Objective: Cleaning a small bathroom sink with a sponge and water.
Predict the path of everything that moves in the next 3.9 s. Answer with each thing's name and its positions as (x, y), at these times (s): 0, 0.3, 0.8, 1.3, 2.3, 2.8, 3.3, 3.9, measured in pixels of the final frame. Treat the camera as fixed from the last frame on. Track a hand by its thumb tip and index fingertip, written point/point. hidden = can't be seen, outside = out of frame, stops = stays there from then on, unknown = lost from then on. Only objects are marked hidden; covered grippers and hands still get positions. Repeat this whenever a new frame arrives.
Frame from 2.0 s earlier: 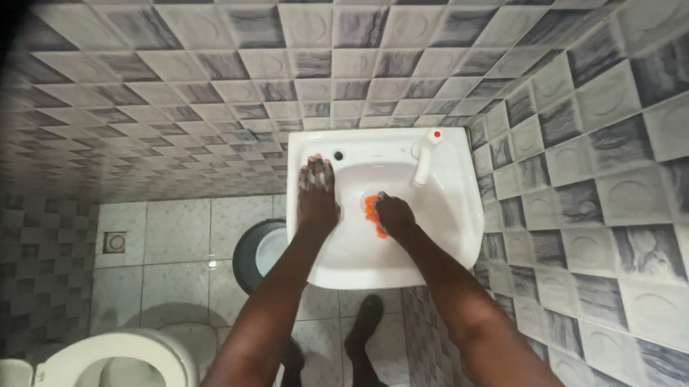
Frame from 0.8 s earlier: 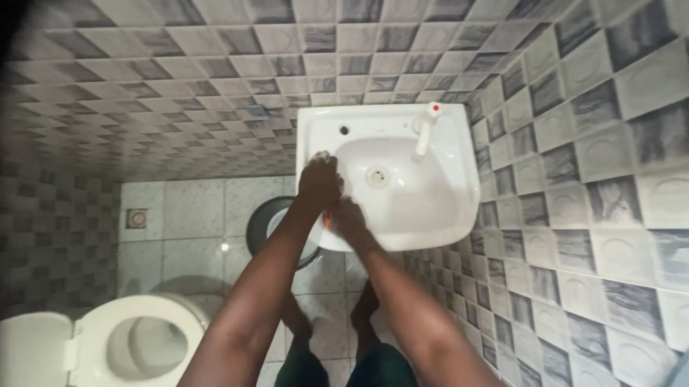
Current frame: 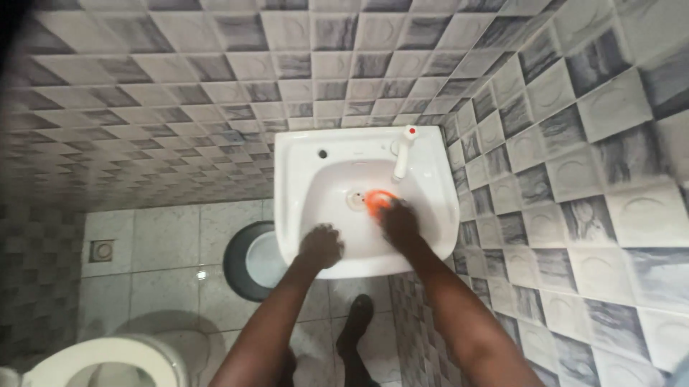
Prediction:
orange scrubbing sponge: (378, 203) (371, 215) (360, 232) (300, 252) (306, 172) (332, 162) (358, 211) (444, 193)
left hand: (342, 245)/(336, 236) (349, 248)/(350, 242) (336, 245)/(336, 234) (299, 212)/(295, 211) (299, 184)/(288, 181) (297, 191)/(276, 166) (297, 185)/(279, 163) (302, 184)/(285, 157)
right hand: (378, 216)/(381, 210) (345, 255)/(354, 245) (354, 250)/(346, 244) (292, 260)/(295, 243) (291, 196)/(293, 171) (324, 176)/(321, 160) (328, 219)/(335, 196) (430, 206)/(436, 191)

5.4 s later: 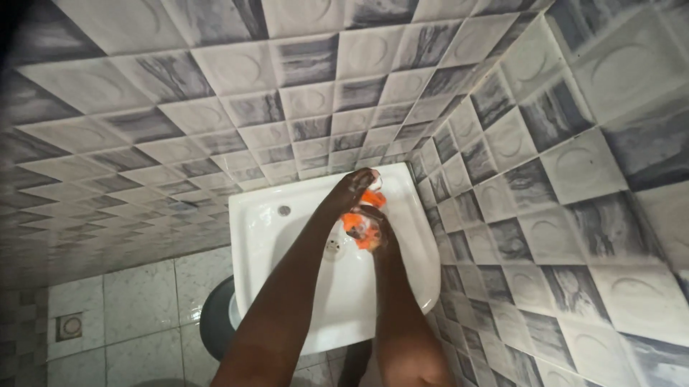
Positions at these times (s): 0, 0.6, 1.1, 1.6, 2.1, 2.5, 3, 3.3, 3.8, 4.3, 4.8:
orange scrubbing sponge: (364, 220) (369, 226) (385, 182) (379, 213) (353, 316) (400, 291) (311, 314) (259, 305) (241, 245) (322, 191) (314, 194)
left hand: (371, 178)/(376, 175) (376, 191)/(365, 172) (368, 243)/(364, 233) (359, 262)/(356, 258) (325, 295)/(309, 302) (322, 318)/(314, 303) (304, 315)/(300, 294) (241, 270)/(240, 251) (247, 243)/(251, 242) (237, 221)/(223, 223) (240, 213)/(225, 215)
right hand: (350, 212)/(361, 206) (360, 224)/(380, 213) (383, 187)/(393, 182) (385, 218)/(385, 193) (348, 322)/(353, 309) (370, 301)/(373, 286) (309, 324)/(315, 307) (248, 298)/(254, 269) (243, 245)/(239, 221) (310, 204)/(314, 185) (312, 202)/(315, 180)

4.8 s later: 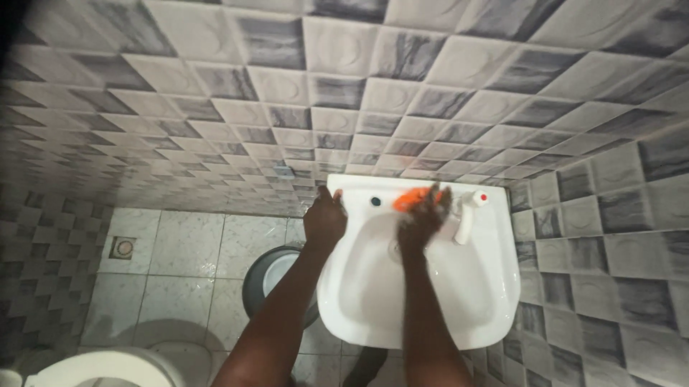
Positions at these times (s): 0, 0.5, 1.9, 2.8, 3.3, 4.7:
orange scrubbing sponge: (415, 199) (349, 197) (412, 228) (349, 266) (342, 253) (430, 271)
left hand: (340, 192)/(323, 188) (326, 187)/(338, 189) (356, 266)/(353, 236) (340, 242)/(322, 222) (325, 229)/(334, 224) (413, 250)/(408, 231)
right hand: (410, 205)/(421, 186) (321, 218)/(329, 194) (400, 237)/(407, 226) (340, 280)/(342, 261) (341, 268)/(345, 251) (454, 251)/(461, 250)

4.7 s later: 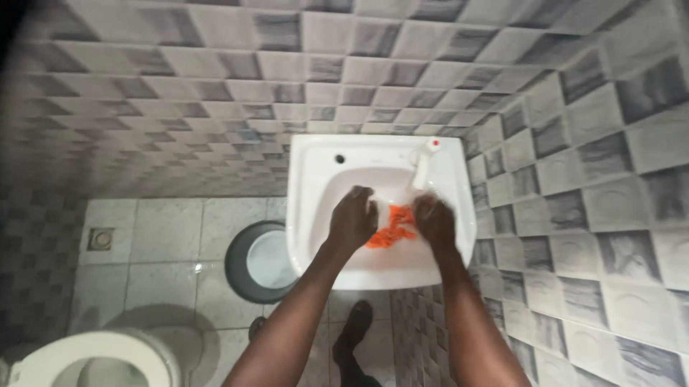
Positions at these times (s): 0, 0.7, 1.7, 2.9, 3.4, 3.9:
orange scrubbing sponge: (393, 228) (393, 228) (384, 226) (414, 183) (424, 170) hidden
left hand: (370, 203)/(364, 186) (416, 182)/(415, 172) (372, 214)/(376, 222) (405, 189)/(399, 189) (400, 178)/(396, 174) (401, 186)/(403, 190)
right hand: (412, 203)/(419, 201) (419, 140)/(429, 150) (380, 228)/(380, 217) (413, 189)/(404, 183) stops

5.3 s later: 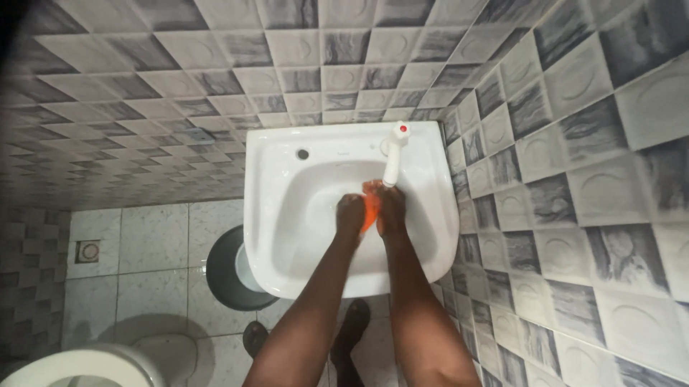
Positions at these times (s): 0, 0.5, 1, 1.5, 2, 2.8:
orange scrubbing sponge: (369, 210) (335, 231) stops
left hand: (361, 194)/(367, 193) (362, 180)/(374, 183) (353, 172)/(370, 174) (357, 186)/(371, 188) (356, 188)/(367, 188) (311, 156)/(321, 161)
right hand: (380, 186)/(374, 182) (393, 190)/(379, 182) (388, 189)/(371, 183) (391, 191)/(378, 184) (393, 186)/(370, 185) (361, 152)/(379, 140)

